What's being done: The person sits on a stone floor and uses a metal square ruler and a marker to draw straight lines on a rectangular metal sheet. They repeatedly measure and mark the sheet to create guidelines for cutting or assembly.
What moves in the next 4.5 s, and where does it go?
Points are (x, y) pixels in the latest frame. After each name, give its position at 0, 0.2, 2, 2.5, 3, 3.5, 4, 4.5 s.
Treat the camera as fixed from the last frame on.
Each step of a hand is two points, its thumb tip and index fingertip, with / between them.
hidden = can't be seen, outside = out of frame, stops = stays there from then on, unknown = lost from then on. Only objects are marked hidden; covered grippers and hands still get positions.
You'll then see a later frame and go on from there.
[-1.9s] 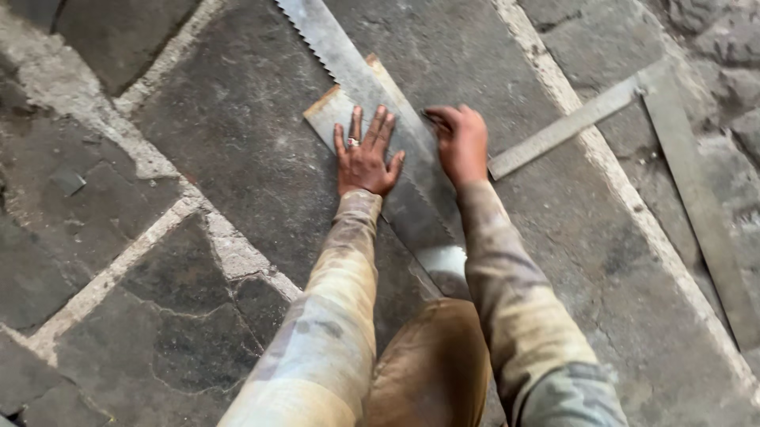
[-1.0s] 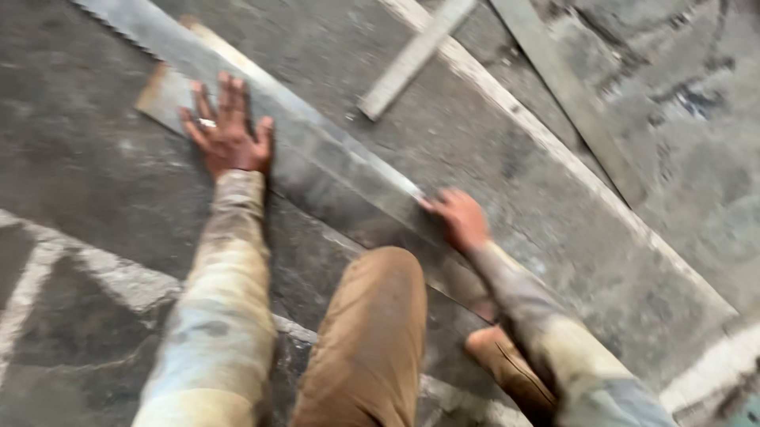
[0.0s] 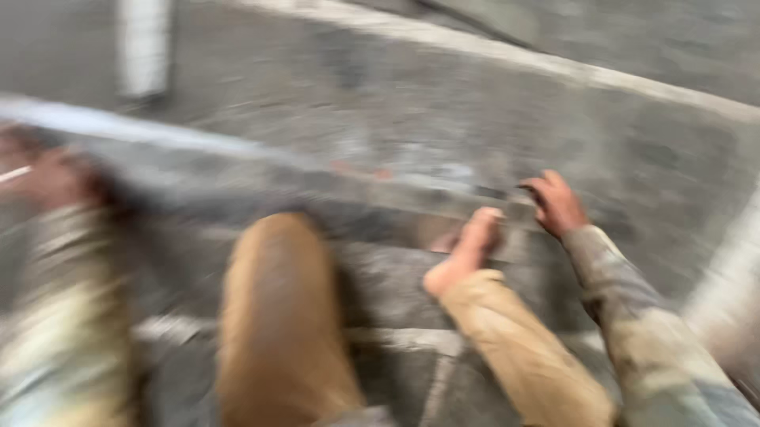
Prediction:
long toothed saw blade: (277, 180) (292, 179) (300, 194) (271, 188) (258, 167) (300, 183) (282, 181) (275, 184)
small dark marker: (528, 189) (414, 181) hidden hidden hidden (129, 126) (466, 180) hidden
right hand: (533, 202)/(517, 189) (424, 198)/(418, 182) (368, 216)/(390, 191) (396, 207)/(410, 184) (373, 135)/(369, 110) (141, 127)/(121, 124) (489, 198)/(468, 193) (402, 213)/(419, 184)

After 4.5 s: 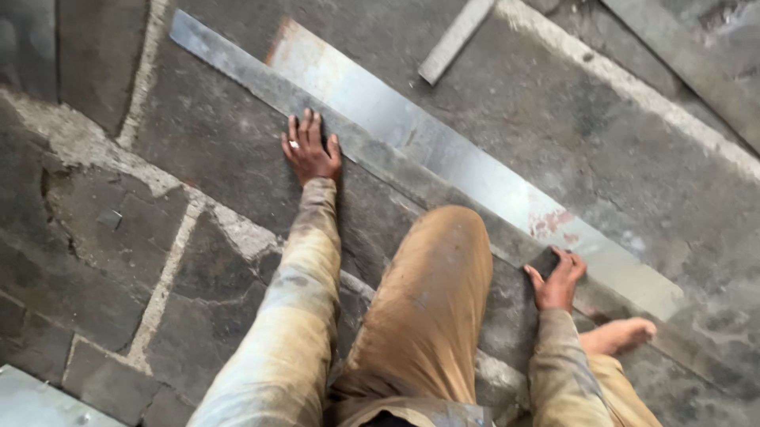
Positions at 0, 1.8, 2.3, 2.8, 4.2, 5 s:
long toothed saw blade: (439, 196) (454, 218) (455, 216) (429, 198) (378, 149) (440, 186)
small dark marker: hidden hidden hidden hidden (307, 59) (506, 197)
right hand: (526, 266)/(558, 248) (491, 260)/(518, 243) (497, 262)/(525, 243) (503, 262)/(529, 247) (317, 65)/(302, 55) (500, 204)/(478, 190)

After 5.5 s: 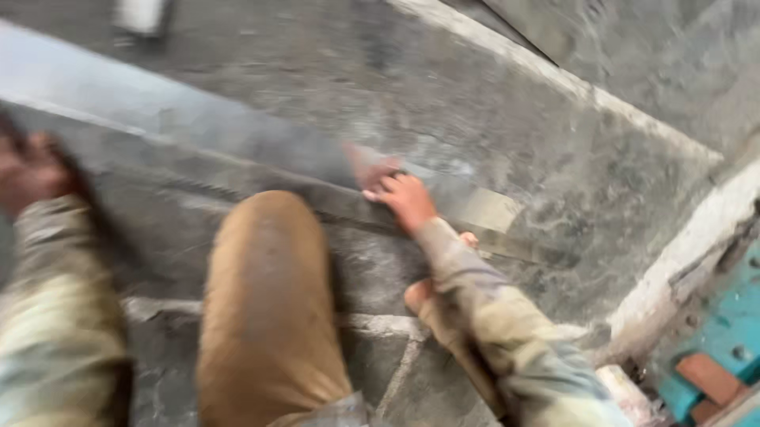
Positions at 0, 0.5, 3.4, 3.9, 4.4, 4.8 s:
long toothed saw blade: (259, 169) (262, 174) (266, 188) (268, 189) (256, 186) (255, 171)
right hand: (399, 204)/(376, 198) (547, 243)/(533, 234) (343, 222)/(362, 195) (348, 223)/(364, 196) (369, 214)/(370, 196) (383, 213)/(395, 190)

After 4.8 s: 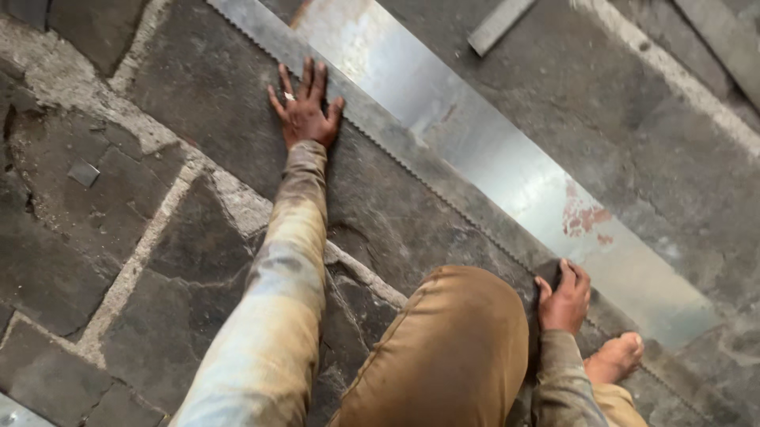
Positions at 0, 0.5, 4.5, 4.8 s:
long toothed saw blade: (457, 190) (459, 195) (447, 217) (437, 205)
left hand: (344, 94)/(324, 53) (351, 106)/(334, 73) unknown
right hand: (538, 279)/(564, 261) (541, 285)/(569, 267) (519, 296)/(552, 280) (525, 298)/(547, 281)

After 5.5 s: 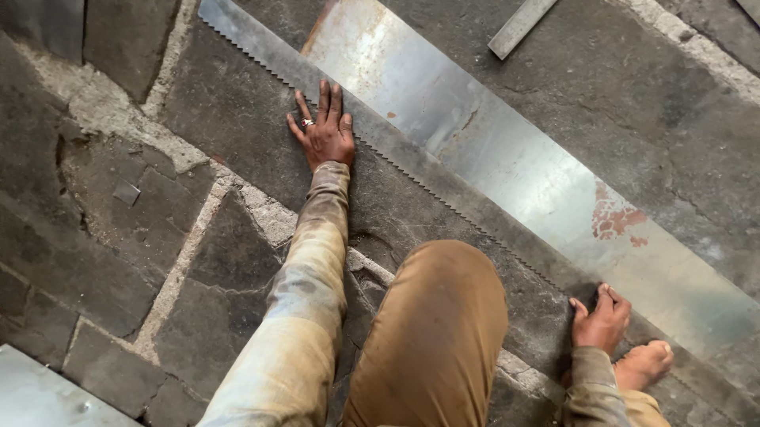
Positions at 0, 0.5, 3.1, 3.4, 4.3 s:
long toothed saw blade: (475, 204) (476, 208) (468, 216) (467, 207) (433, 168)
small dark marker: hidden hidden (589, 283) (555, 247) (413, 96)
right hand: (573, 299)/(601, 288) (572, 299)/(599, 287) (556, 299)/(588, 288) (555, 291)/(591, 278) (420, 101)/(409, 88)

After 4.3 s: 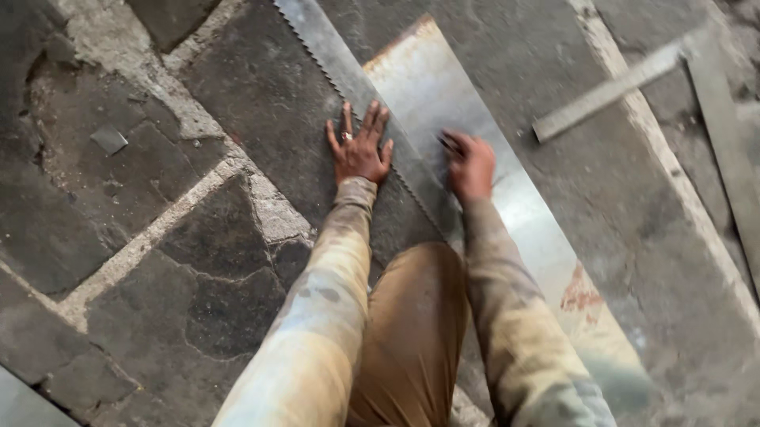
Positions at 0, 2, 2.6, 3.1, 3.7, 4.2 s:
long toothed saw blade: (449, 216) hidden (456, 275) (475, 282) (457, 267) (545, 232)
small dark marker: (448, 142) (563, 367) (565, 416) hidden hidden hidden
right hand: (453, 149)/(447, 134) (569, 399)/(572, 382) (580, 426)/(559, 426) outside (550, 409)/(574, 394) (609, 312)/(615, 313)

